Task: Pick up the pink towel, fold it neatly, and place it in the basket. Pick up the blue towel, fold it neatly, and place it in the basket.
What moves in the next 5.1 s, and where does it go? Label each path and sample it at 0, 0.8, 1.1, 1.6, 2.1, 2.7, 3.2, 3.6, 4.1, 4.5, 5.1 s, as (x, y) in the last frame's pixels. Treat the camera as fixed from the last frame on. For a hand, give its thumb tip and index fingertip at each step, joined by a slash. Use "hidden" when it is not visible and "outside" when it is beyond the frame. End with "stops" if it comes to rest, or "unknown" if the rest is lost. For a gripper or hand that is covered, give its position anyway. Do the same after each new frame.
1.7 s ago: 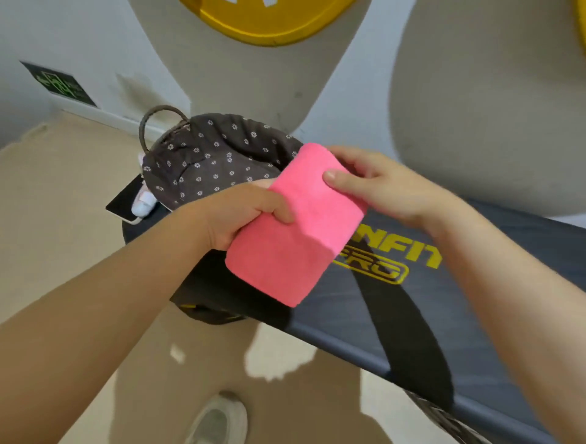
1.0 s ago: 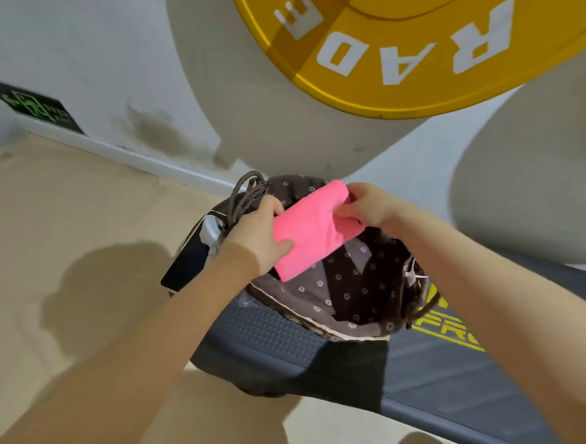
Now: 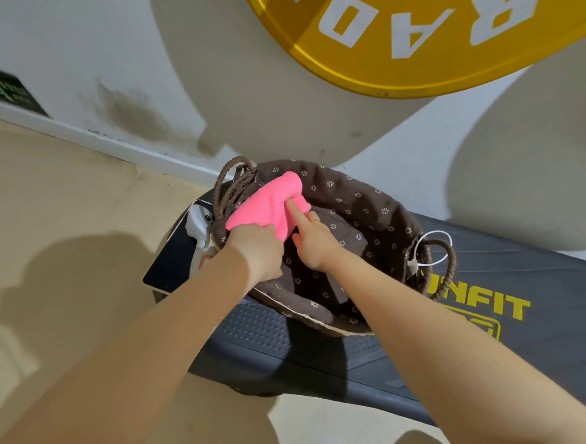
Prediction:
blue towel: hidden hidden outside outside outside outside outside outside outside outside (544, 422)
left hand: (282, 260)/(281, 244) outside/(583, 288) outside outside outside outside outside outside outside outside (506, 344)/(481, 337)
right hand: (298, 235)/(287, 197) outside outside outside outside outside outside outside outside outside outside

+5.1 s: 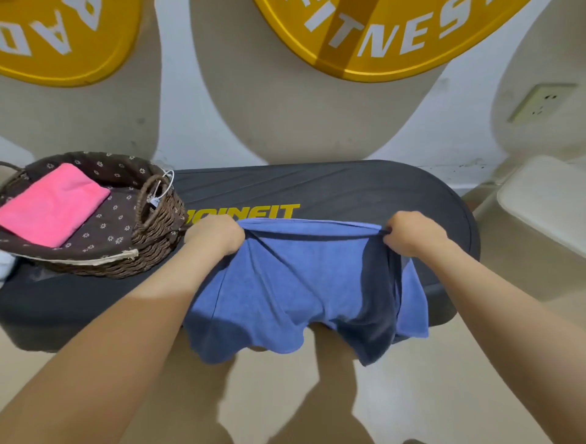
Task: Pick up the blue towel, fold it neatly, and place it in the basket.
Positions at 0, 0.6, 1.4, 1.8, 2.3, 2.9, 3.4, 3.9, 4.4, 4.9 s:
blue towel: (307, 284) (308, 215) (309, 210) (334, 209) (346, 240) (372, 237) (325, 236) (324, 243) (315, 243) (277, 250)
left hand: (230, 232)/(228, 236) (258, 184)/(219, 161) (405, 257)/(394, 252) (440, 224)/(424, 234) (486, 306)/(497, 298) (236, 224)/(235, 222) (237, 233)/(230, 244) (239, 213)/(232, 215) (221, 232)/(221, 234) (171, 261)/(165, 252)
right hand: (392, 235)/(395, 240) (358, 191)/(368, 159) (432, 180)/(428, 186) (456, 165)/(453, 176) (481, 188)/(472, 182) (319, 196)/(311, 201) (256, 184)/(266, 191) (258, 167)/(251, 160) (254, 148)/(254, 155) (208, 181)/(206, 179)

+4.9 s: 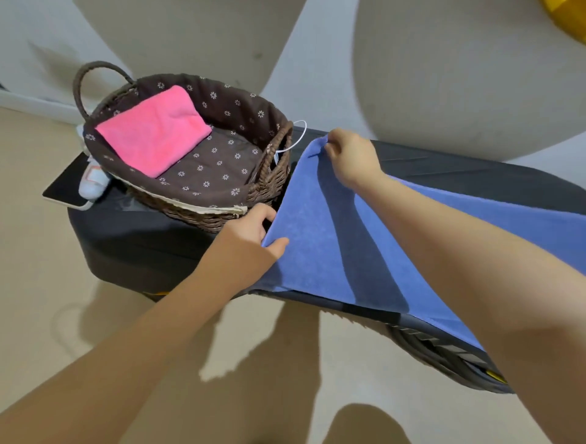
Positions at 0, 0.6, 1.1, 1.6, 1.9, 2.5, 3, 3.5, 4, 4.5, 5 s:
blue towel: (403, 252) (462, 254) (466, 265) (468, 284) (461, 276) (418, 263) (523, 264) (537, 280) (447, 263) (381, 244) (368, 252)
left hand: (283, 233)/(279, 220) (286, 270)/(263, 276) (276, 272)/(272, 259) (242, 304)/(235, 292) (342, 293)/(347, 253) (577, 356)/(573, 339) outside outside (448, 176)/(456, 176) (320, 164)/(329, 158) (315, 187)/(326, 174)
right hand: (333, 145)/(326, 143) (387, 219)/(381, 211) (408, 322)/(405, 312) (387, 351)/(373, 346) (441, 302)/(431, 272) outside outside outside (511, 261)/(503, 247) (295, 246)/(295, 220) (451, 211)/(442, 202)

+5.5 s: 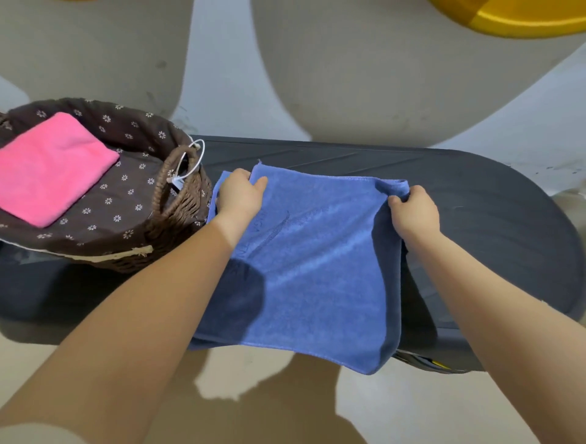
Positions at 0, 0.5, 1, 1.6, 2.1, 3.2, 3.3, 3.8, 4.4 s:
blue towel: (311, 265) (383, 232) (386, 238) (394, 242) (405, 256) (374, 259) (374, 259) (382, 258) (381, 254)
left hand: (257, 178)/(253, 190) (315, 144)/(314, 152) (323, 196)/(316, 217) (325, 265)/(289, 247) (337, 270)/(319, 282) (289, 173)/(280, 168) (289, 173)/(282, 168) (295, 172)/(286, 163) (299, 140)/(293, 143)
right hand: (395, 196)/(393, 201) (470, 148)/(481, 144) (467, 228)/(476, 217) (475, 290)/(487, 267) (500, 304)/(516, 286) (322, 174)/(321, 166) (323, 173)/(321, 168) (318, 161)/(314, 159) (306, 148)/(309, 156)

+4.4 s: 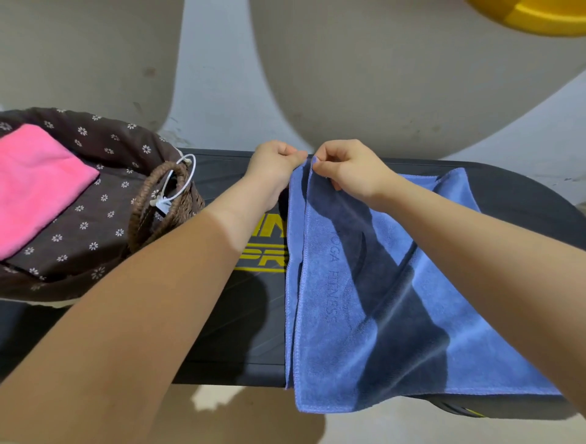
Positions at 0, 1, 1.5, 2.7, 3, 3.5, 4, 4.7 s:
blue towel: (403, 284) (393, 277) (388, 276) (403, 266) (409, 267) (408, 276) (416, 284) (420, 295)
left hand: (304, 153)/(297, 157) (286, 158)/(293, 153) (280, 150)/(286, 152) (309, 318)/(274, 308) (295, 316)/(280, 333) (294, 323)/(268, 345) (303, 325)/(289, 349) (284, 340)/(283, 326)
right hand: (313, 163)/(318, 172) (413, 172)/(399, 164) (463, 167)/(449, 167) (502, 324)/(516, 338) (519, 344)/(536, 362) (513, 357)/(528, 369) (531, 359)/(549, 389) (558, 397)/(562, 386)

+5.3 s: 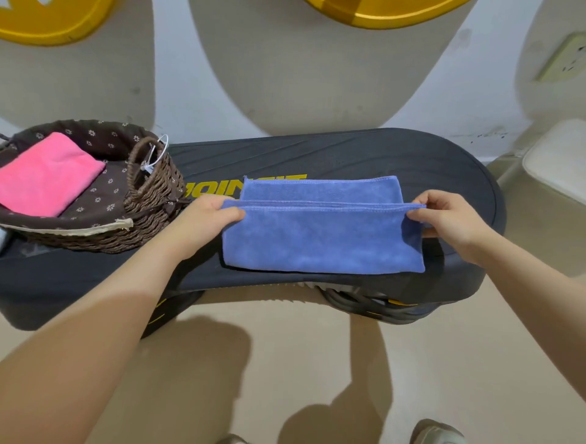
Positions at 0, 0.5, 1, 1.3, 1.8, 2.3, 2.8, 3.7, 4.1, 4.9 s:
blue towel: (323, 229) (324, 217) (325, 216) (322, 215) (322, 215) (320, 214) (298, 209) (292, 214) (294, 213) (325, 204)
left hand: (250, 216)/(253, 223) (250, 179)/(252, 194) (252, 178)/(239, 192) (288, 194)/(290, 180) (305, 223)/(291, 186) (375, 221)/(368, 184) (332, 211)/(341, 194) (249, 207)/(233, 220) (265, 215)/(254, 221) (340, 203)/(330, 182)
right hand: (407, 209)/(414, 214) (398, 175)/(399, 180) (394, 175)/(399, 178) (336, 191)/(344, 175) (380, 204)/(397, 181) (397, 211)/(404, 219) (330, 194)/(337, 183) (289, 209)/(308, 178) (293, 207)/(309, 178) (344, 178)/(346, 187)

